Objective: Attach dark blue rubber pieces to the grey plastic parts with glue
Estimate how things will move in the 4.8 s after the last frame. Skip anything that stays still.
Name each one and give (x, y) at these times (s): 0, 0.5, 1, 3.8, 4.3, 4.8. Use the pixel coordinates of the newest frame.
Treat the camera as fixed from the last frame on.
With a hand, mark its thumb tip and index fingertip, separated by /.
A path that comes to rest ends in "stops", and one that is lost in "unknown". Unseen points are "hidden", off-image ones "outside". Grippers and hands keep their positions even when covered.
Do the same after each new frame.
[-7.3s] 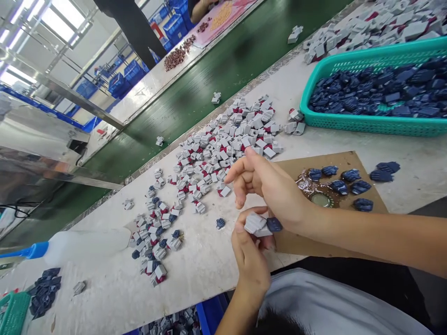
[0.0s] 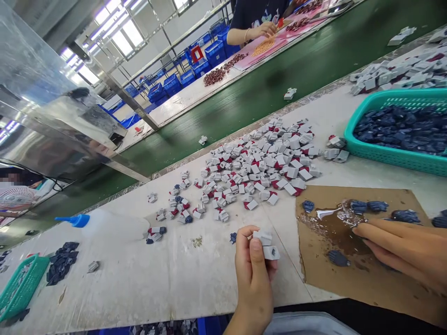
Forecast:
grey plastic part: (266, 246) (302, 263) (315, 272) hidden hidden hidden
left hand: (253, 235)/(261, 234) (323, 275)/(308, 257) (320, 278)/(321, 266) unknown

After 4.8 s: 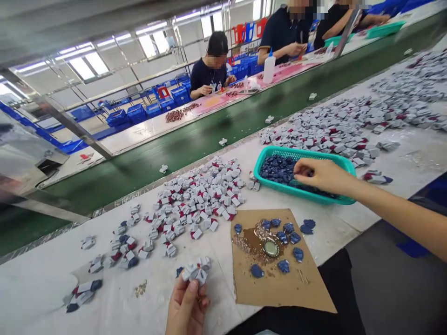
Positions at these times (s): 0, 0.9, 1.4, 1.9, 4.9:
grey plastic part: (196, 272) (228, 279) (235, 293) (237, 293) hidden
dark blue rubber piece: hidden (263, 255) (246, 278) (246, 287) hidden
left hand: (199, 279)/(195, 278) (236, 284)/(224, 263) (254, 301)/(233, 287) (244, 294)/(238, 292) (189, 282)/(208, 268)
right hand: (292, 177)/(296, 179) (268, 255)/(263, 256) (253, 277)/(250, 277) (250, 284)/(243, 280) unknown

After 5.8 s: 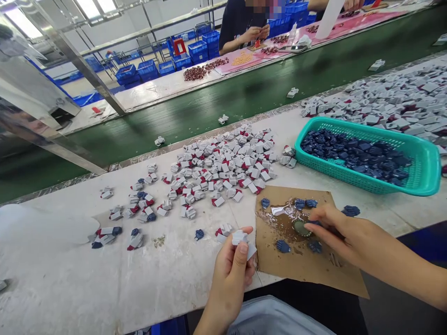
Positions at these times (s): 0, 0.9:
grey plastic part: (244, 243) (267, 253)
left hand: (246, 239)/(252, 232) (267, 249)/(270, 240)
right hand: (308, 226)/(306, 222) (301, 240)/(308, 242)

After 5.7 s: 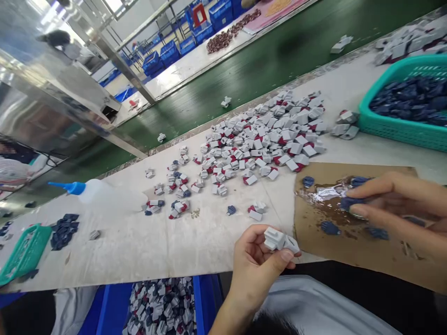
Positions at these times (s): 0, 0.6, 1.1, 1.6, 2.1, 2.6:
grey plastic part: (280, 242) (297, 254) (285, 251) (283, 252) (280, 255) (294, 296)
dark blue rubber piece: hidden (319, 249) (306, 256) (302, 258) (296, 261) hidden
left hand: (294, 250)/(280, 238) (317, 271)/(300, 248) (298, 252)/(291, 249) (283, 238)/(306, 240) (262, 234)/(279, 241) (285, 262)/(291, 265)

